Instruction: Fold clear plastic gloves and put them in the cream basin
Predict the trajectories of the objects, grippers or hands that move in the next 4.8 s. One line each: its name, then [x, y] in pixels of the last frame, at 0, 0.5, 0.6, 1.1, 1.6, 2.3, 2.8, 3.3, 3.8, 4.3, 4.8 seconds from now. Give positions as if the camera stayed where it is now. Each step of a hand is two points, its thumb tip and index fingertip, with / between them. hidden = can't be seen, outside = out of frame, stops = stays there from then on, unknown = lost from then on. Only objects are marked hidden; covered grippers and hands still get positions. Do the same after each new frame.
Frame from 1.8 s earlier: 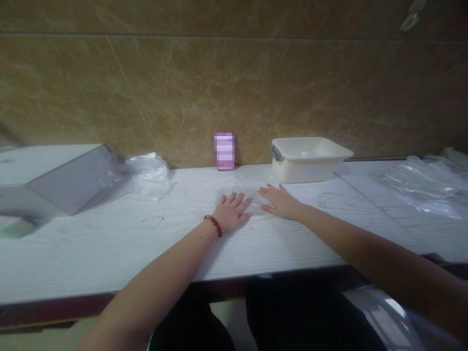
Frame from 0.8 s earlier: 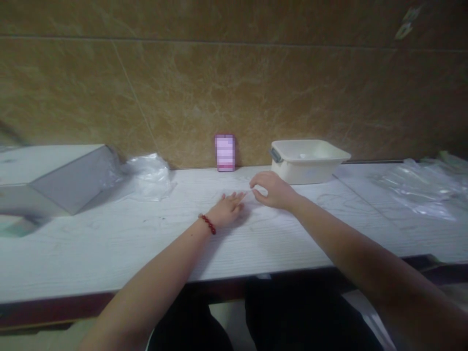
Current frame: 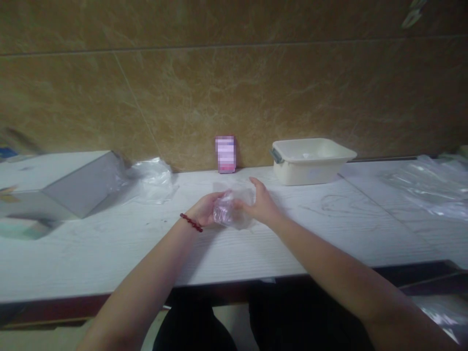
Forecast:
clear plastic glove: [234, 208] [239, 217] [238, 217] [239, 208] [235, 205] [236, 201] [238, 202] [238, 202] [238, 203] [237, 192] [236, 192]
left hand: [228, 194]/[238, 194] [237, 203]/[244, 203] [237, 204]/[245, 204] [230, 200]/[240, 192] [228, 199]/[234, 184] [226, 202]/[232, 188] [227, 200]/[231, 196] [218, 188]/[225, 184] [227, 195]/[231, 194] [226, 199]/[226, 186] [228, 200]/[227, 185]
right hand: [238, 202]/[249, 179] [241, 191]/[246, 183] [241, 191]/[246, 183] [252, 181]/[250, 185] [244, 200]/[239, 197] [247, 195]/[245, 191] [249, 198]/[248, 194] [255, 196]/[254, 193] [253, 195]/[252, 193] [247, 195]/[248, 189] [247, 200]/[251, 189]

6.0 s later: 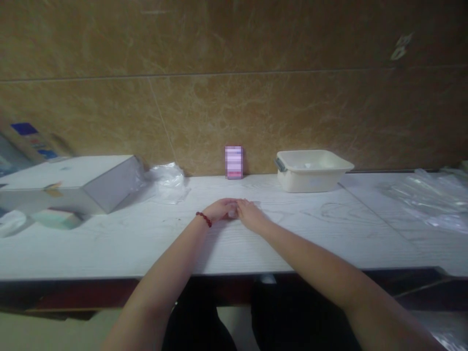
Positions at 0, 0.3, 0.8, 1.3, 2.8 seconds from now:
clear plastic glove: [233, 209] [233, 208] [247, 207] [242, 215] [244, 210]
right hand: [238, 209]/[236, 201] [237, 211]/[237, 202] [254, 199]/[248, 191] [244, 212]/[242, 202] [253, 217]/[256, 199]

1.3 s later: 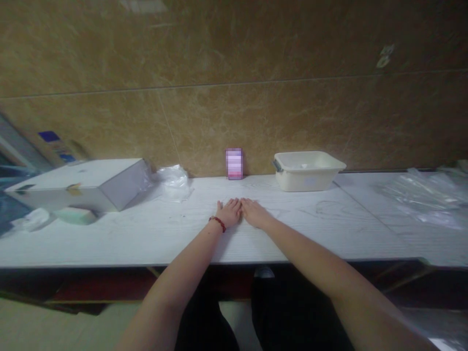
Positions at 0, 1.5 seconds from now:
left hand: [240, 211]/[242, 202] [230, 203]/[229, 203]
right hand: [242, 210]/[241, 201] [251, 214]/[255, 198]

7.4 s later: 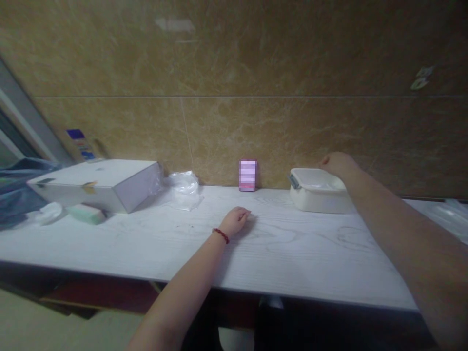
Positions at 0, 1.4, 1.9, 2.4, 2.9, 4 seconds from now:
clear plastic glove: hidden [184, 195] [184, 195] [186, 194] [196, 196] [242, 200]
left hand: [248, 214]/[252, 215] [185, 199]/[187, 204] [178, 199]/[181, 202] [184, 193]/[183, 195] [194, 190]/[196, 192] [230, 197]/[230, 199]
right hand: [317, 165]/[324, 168] [266, 211]/[265, 212] [265, 211]/[265, 212] [264, 212]/[264, 213] [262, 210]/[260, 209] [255, 204]/[253, 198]

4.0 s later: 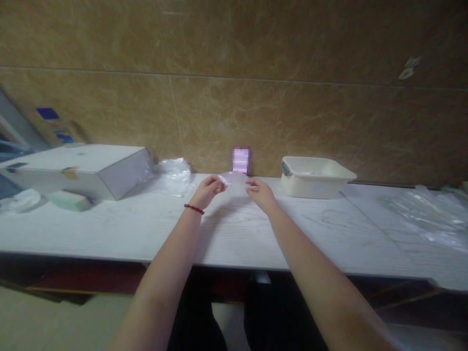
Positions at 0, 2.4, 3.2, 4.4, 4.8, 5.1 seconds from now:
clear plastic glove: [234, 185] [245, 211] [239, 204] [242, 206] stops
left hand: [222, 182]/[222, 183] [230, 197]/[230, 197] [235, 199]/[234, 189] [222, 190]/[215, 187] [217, 201]/[213, 186] [223, 232]/[227, 220]
right hand: [247, 189]/[245, 184] [259, 188]/[256, 196] [246, 210]/[248, 191] [258, 198]/[262, 193] [264, 201]/[267, 192] [261, 229]/[256, 224]

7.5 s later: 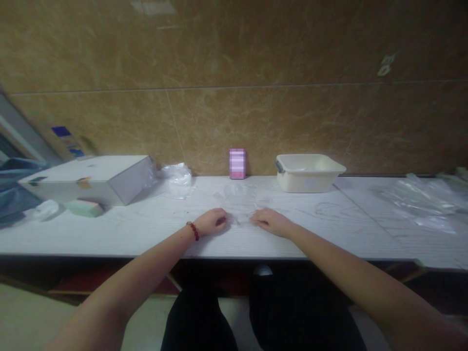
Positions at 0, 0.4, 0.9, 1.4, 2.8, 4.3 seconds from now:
left hand: [227, 224]/[228, 224] [235, 218]/[235, 219] [263, 251]/[261, 229] [264, 252]/[259, 227] [265, 254]/[261, 230] [247, 204]/[248, 194]
right hand: [258, 224]/[250, 222] [262, 217]/[253, 215] [237, 215]/[230, 212] [241, 216]/[233, 211] unknown

